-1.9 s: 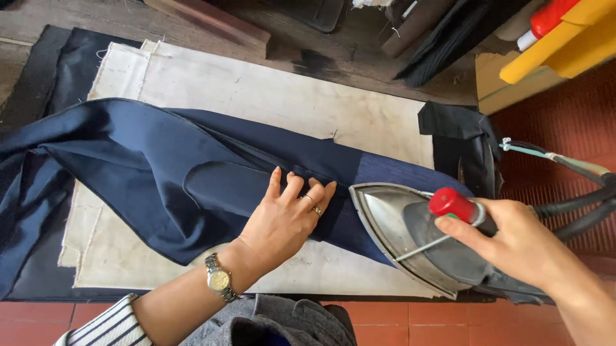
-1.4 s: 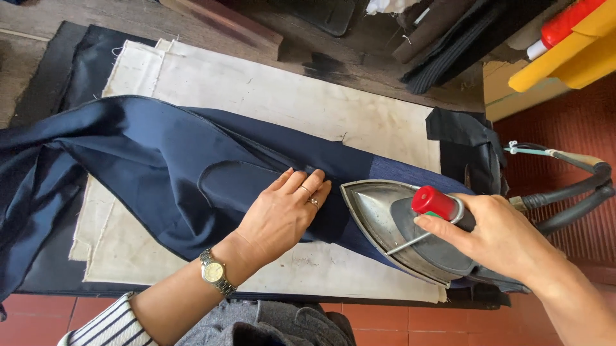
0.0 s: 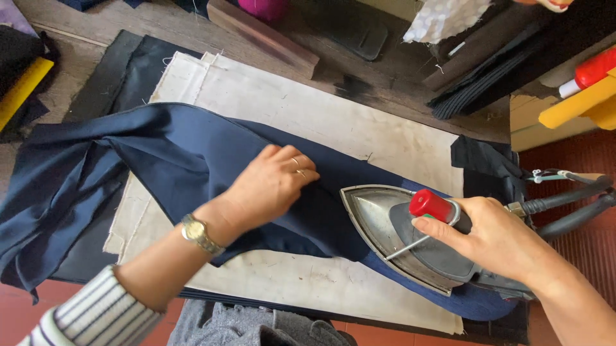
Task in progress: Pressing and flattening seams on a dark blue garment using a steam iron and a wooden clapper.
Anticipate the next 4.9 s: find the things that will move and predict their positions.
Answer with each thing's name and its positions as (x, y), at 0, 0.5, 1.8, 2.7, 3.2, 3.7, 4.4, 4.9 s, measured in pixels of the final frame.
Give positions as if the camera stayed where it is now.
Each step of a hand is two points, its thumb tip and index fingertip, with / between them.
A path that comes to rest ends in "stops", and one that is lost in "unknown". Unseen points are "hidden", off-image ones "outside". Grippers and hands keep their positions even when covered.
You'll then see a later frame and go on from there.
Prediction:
steam iron with red knob: (424, 240) (420, 237) (405, 223) (336, 184) (300, 163) (277, 153) (280, 159) (380, 209)
wooden clapper block: (263, 38) (263, 38) (263, 38) (263, 38) (263, 38) (263, 38) (209, 24) (168, 85)
dark blue garment: (207, 178) (211, 186) (213, 190) stops
left hand: (295, 184)/(317, 176) (233, 136)/(244, 134) (203, 130)/(220, 124) (198, 140)/(212, 131) (166, 75)/(178, 65) (258, 38)/(273, 35) (215, 51)/(208, 14) (181, 117)/(181, 56)
right hand: (414, 222)/(464, 243) (409, 221)/(444, 246) (388, 203)/(430, 222) (303, 155)/(346, 175) (249, 130)/(300, 144) (236, 127)/(279, 138) (238, 118)/(292, 136) (355, 189)/(417, 191)

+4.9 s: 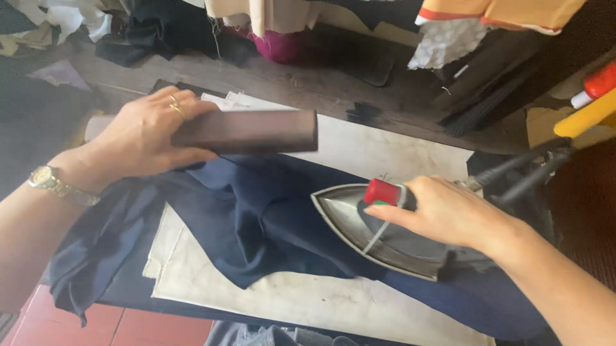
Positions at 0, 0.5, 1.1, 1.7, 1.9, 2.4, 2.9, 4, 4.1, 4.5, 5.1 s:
steam iron with red knob: (397, 231) (516, 277) (480, 174) (418, 136) stops
wooden clapper block: (204, 132) (339, 195) (335, 211) (341, 204) (293, 113) (277, 122) stops
dark blue garment: (250, 216) (250, 216) (250, 216) (250, 216) (250, 216) (265, 222) (265, 213) (372, 241) (385, 241) (384, 240) (361, 235)
left hand: (215, 158)/(214, 108) (347, 223)/(361, 182) (355, 235)/(359, 195) (347, 212)/(359, 177) (308, 135)/(314, 100) (306, 128)/(302, 115) (389, 273)/(382, 262) unknown
right hand: (370, 213)/(428, 214) (518, 249)/(567, 272) (465, 132)/(503, 154) (413, 105)/(422, 111) (434, 133)/(430, 132) (403, 191)/(408, 198) (410, 186)/(414, 193) outside (613, 294)/(589, 294) (606, 299)/(604, 279) (540, 287)/(551, 264)

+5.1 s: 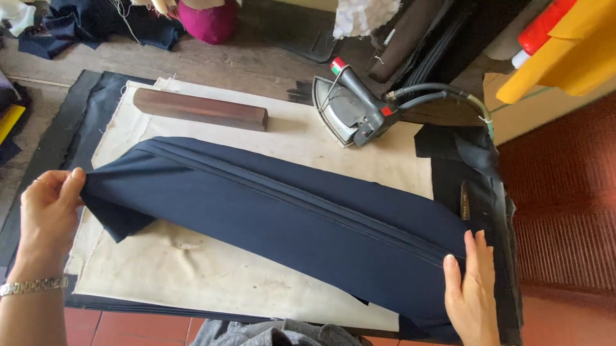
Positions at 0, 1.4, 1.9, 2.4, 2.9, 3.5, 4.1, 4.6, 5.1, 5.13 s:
steam iron with red knob: (351, 109) (349, 107) (483, 170) (497, 308) (467, 291) (417, 265) (352, 233) (283, 203) (217, 179) (210, 176)
dark blue garment: (279, 216) (284, 213) (280, 218) (278, 212) (281, 214) (274, 212) (266, 208) (253, 204) (253, 222) (266, 228)
left hand: (82, 170)/(83, 183) (195, 177)/(202, 153) (199, 180)/(212, 161) (199, 180)/(212, 161) (197, 181)/(210, 161) (175, 176)/(185, 157) (139, 158)/(149, 142) (130, 152)/(143, 139) (118, 142)/(134, 136) (113, 136)/(128, 129)
right hand: (452, 258)/(470, 234) (333, 71)/(344, 88) (490, 141)/(514, 175) (511, 296)/(539, 319) (471, 285)/(511, 308) (408, 257)/(442, 276) (322, 220)/(364, 233) (234, 183)/(291, 190) (150, 152)/(204, 166) (142, 149)/(200, 164)

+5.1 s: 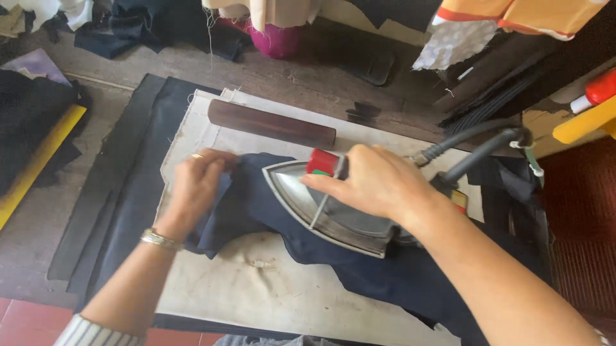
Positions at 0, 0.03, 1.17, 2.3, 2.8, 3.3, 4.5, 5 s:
steam iron with red knob: (337, 207) (330, 203) (373, 209) (548, 302) (467, 251) (396, 223) outside (454, 159)
wooden clapper block: (271, 124) (271, 124) (211, 104) (355, 201) hidden hidden (503, 254) (544, 264)
dark blue garment: (313, 240) (326, 247) stops
left hand: (220, 160)/(234, 154) (213, 152)/(227, 147) (191, 125)/(198, 105) (331, 216)/(337, 177) unknown
right hand: (308, 183)/(357, 200) (303, 181)/(351, 197) (345, 189)/(378, 200) (532, 295)/(606, 318) (447, 232)/(499, 252) (358, 204)/(405, 208) outside (441, 137)/(447, 142)

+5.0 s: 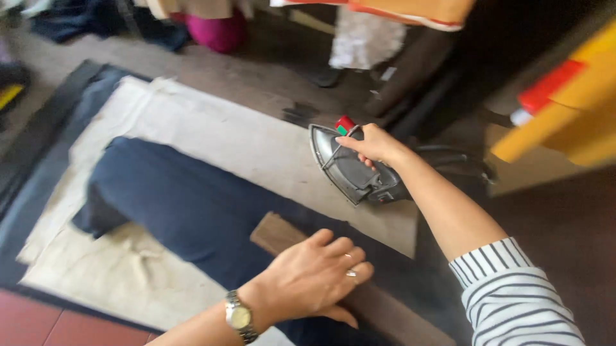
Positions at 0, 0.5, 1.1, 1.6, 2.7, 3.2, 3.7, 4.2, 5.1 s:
steam iron with red knob: (354, 165) (335, 161) (335, 161) (335, 161) (335, 161) (335, 161) (332, 161) (328, 156) (303, 275)
wooden clapper block: (351, 286) (346, 287) (267, 235) (6, 186) outside stops
dark blue garment: (231, 226) (231, 226) (231, 226) (231, 226) (278, 225) (284, 248) (246, 234) (257, 226) (256, 233)
left hand: (358, 329)/(359, 269) (344, 311)/(355, 268) (283, 272)/(300, 223) (29, 203)/outside (271, 336)/(266, 327) outside (99, 150)/(98, 150) (156, 191)/(106, 151) (141, 185)/(110, 187)
right hand: (338, 139)/(351, 146) (370, 150)/(375, 140) (482, 287)/(465, 284) (432, 276)/(423, 268) (468, 283)/(480, 290) (492, 265)/(498, 261) (341, 147)/(351, 148) (320, 127)/(332, 143) (302, 267)/(324, 278)

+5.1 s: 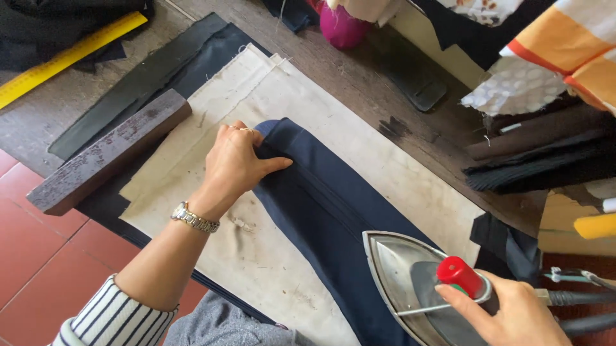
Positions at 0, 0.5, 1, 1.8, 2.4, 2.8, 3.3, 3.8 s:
steam iron with red knob: (433, 293) (374, 246) (316, 199) (344, 221) (506, 289) (467, 183) (452, 168) (451, 164)
wooden clapper block: (110, 152) (110, 152) (110, 152) (133, 119) (325, 192) (333, 185) (333, 190) (87, 114)
dark blue garment: (339, 231) (324, 228) (367, 251) stops
left hand: (290, 164)/(259, 156) (276, 153)/(255, 153) (244, 136)/(233, 128) (140, 157)/(121, 115) (318, 216)/(354, 182) (340, 210)/(357, 180) (331, 214)/(352, 183) (114, 130)/(85, 97)
right hand: (443, 287)/(458, 302) (373, 231)/(407, 256) (298, 170)/(353, 199) (318, 187)/(385, 203) (509, 248)/(558, 293) (462, 156)/(477, 172) (453, 134)/(467, 132) (358, 183)/(352, 195)

